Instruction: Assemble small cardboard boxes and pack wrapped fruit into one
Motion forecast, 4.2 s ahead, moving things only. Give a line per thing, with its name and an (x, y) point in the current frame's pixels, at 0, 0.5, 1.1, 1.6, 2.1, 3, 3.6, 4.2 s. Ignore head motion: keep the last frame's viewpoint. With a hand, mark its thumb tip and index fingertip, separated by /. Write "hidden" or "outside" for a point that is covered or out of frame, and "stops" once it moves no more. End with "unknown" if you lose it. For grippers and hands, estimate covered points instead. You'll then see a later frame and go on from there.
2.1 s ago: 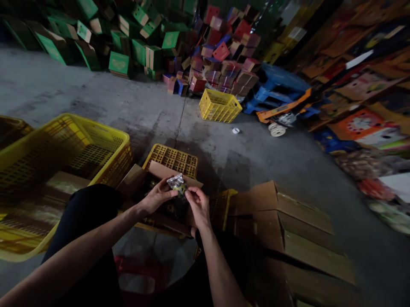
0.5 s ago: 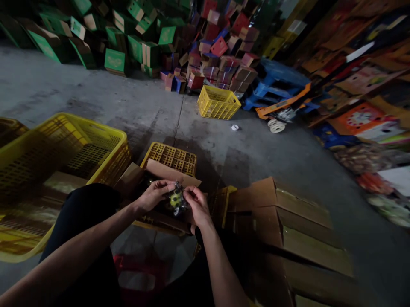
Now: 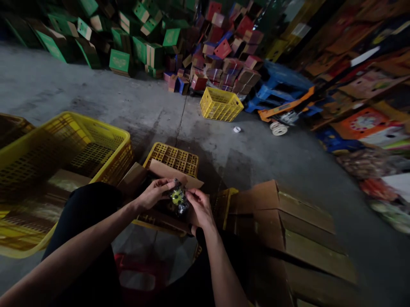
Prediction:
yellow-green fruit in dotted plastic wrap: (178, 197) (177, 192) (181, 188) (180, 183) (185, 185) (181, 190) (176, 192) (176, 196)
right hand: (186, 192)/(185, 193) (188, 192)/(187, 190) (192, 188)/(193, 187) (188, 190)/(187, 191) (194, 188)/(194, 191) (192, 188)/(189, 186) (187, 190)/(185, 190) (185, 190)/(184, 191)

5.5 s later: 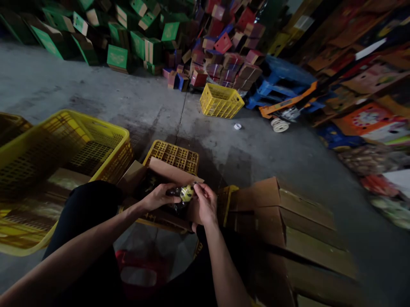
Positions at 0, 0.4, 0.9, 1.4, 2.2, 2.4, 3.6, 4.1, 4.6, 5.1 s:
yellow-green fruit in dotted plastic wrap: hidden hidden hidden (166, 193) (176, 195) (175, 188) (177, 188) (177, 190) (177, 186) (177, 186)
left hand: (182, 201)/(184, 189) (179, 193)/(181, 188) (153, 197)/(160, 201) (166, 192)/(164, 193) (175, 187)/(178, 184) (172, 179)/(175, 177) (169, 174)/(173, 177) (175, 182)/(176, 182) (173, 179)/(173, 176) (178, 188)/(169, 167)
right hand: (195, 185)/(193, 185) (201, 183)/(198, 183) (186, 192)/(181, 190) (184, 191)/(181, 186) (177, 194)/(177, 187) (180, 192)/(181, 183) (186, 190)/(186, 188) (185, 190)/(185, 186) (183, 191)/(180, 187) (185, 189)/(182, 184)

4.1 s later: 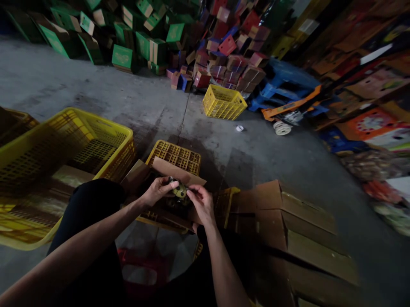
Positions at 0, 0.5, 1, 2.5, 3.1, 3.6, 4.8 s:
left hand: (179, 182)/(179, 182) (177, 179)/(176, 176) (181, 188)/(172, 167) (183, 193)/(185, 186) (178, 181)/(179, 178) (178, 182)/(176, 185) (176, 179)/(179, 176)
right hand: (188, 191)/(188, 186) (186, 191)/(183, 187) (188, 190)/(185, 185) (190, 189)/(190, 192) (188, 190)/(188, 192) (193, 186)/(191, 187) (191, 190)/(194, 179)

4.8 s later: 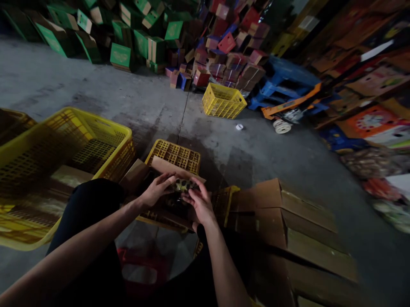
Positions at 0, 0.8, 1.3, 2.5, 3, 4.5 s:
left hand: (175, 178)/(178, 175) (177, 190)/(177, 183) (176, 182)/(174, 182) (160, 181)/(166, 178) (166, 177)/(169, 178) (170, 175)/(168, 176)
right hand: (190, 189)/(193, 178) (189, 189)/(188, 181) (189, 190)/(189, 182) (176, 197)/(175, 194) (188, 186)/(183, 185) (191, 187)/(192, 186)

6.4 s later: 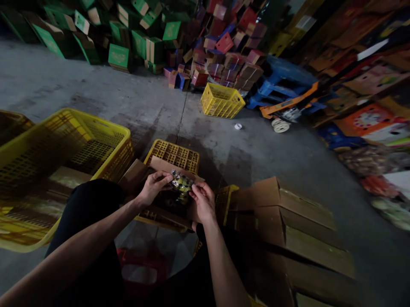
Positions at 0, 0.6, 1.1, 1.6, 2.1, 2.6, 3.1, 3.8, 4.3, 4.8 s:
left hand: (173, 176)/(171, 177) (174, 183)/(173, 178) (175, 184)/(177, 178) (175, 185)/(176, 176) (174, 182)/(175, 179) (176, 187)/(177, 177) (173, 184)/(172, 177) (172, 187)/(175, 170) (155, 188)/(158, 189) (156, 183)/(159, 183)
right hand: (193, 185)/(196, 186) (196, 185)/(199, 185) (194, 185)/(196, 184) (193, 185)/(190, 180) (185, 191)/(191, 174) (189, 187)/(188, 179) (191, 186)/(190, 184) (187, 189)/(187, 180) (179, 191)/(182, 183) (177, 195)/(175, 190)

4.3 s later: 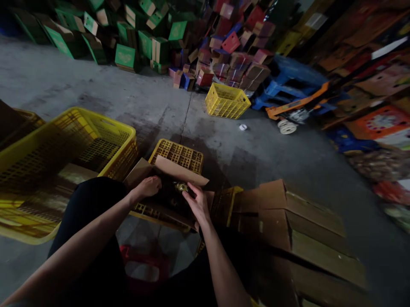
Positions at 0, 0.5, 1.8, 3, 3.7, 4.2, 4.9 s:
left hand: (159, 188)/(162, 189) (160, 182)/(164, 182) (173, 172)/(174, 174) (174, 171)/(172, 174) (173, 172)/(172, 175) (171, 170)/(170, 174) (176, 173)/(180, 179)
right hand: (183, 191)/(186, 183) (181, 195)/(179, 190) (188, 187)/(187, 183) (193, 185)/(192, 186) (190, 188)/(190, 187) (192, 186)/(190, 183) (197, 185)/(199, 187)

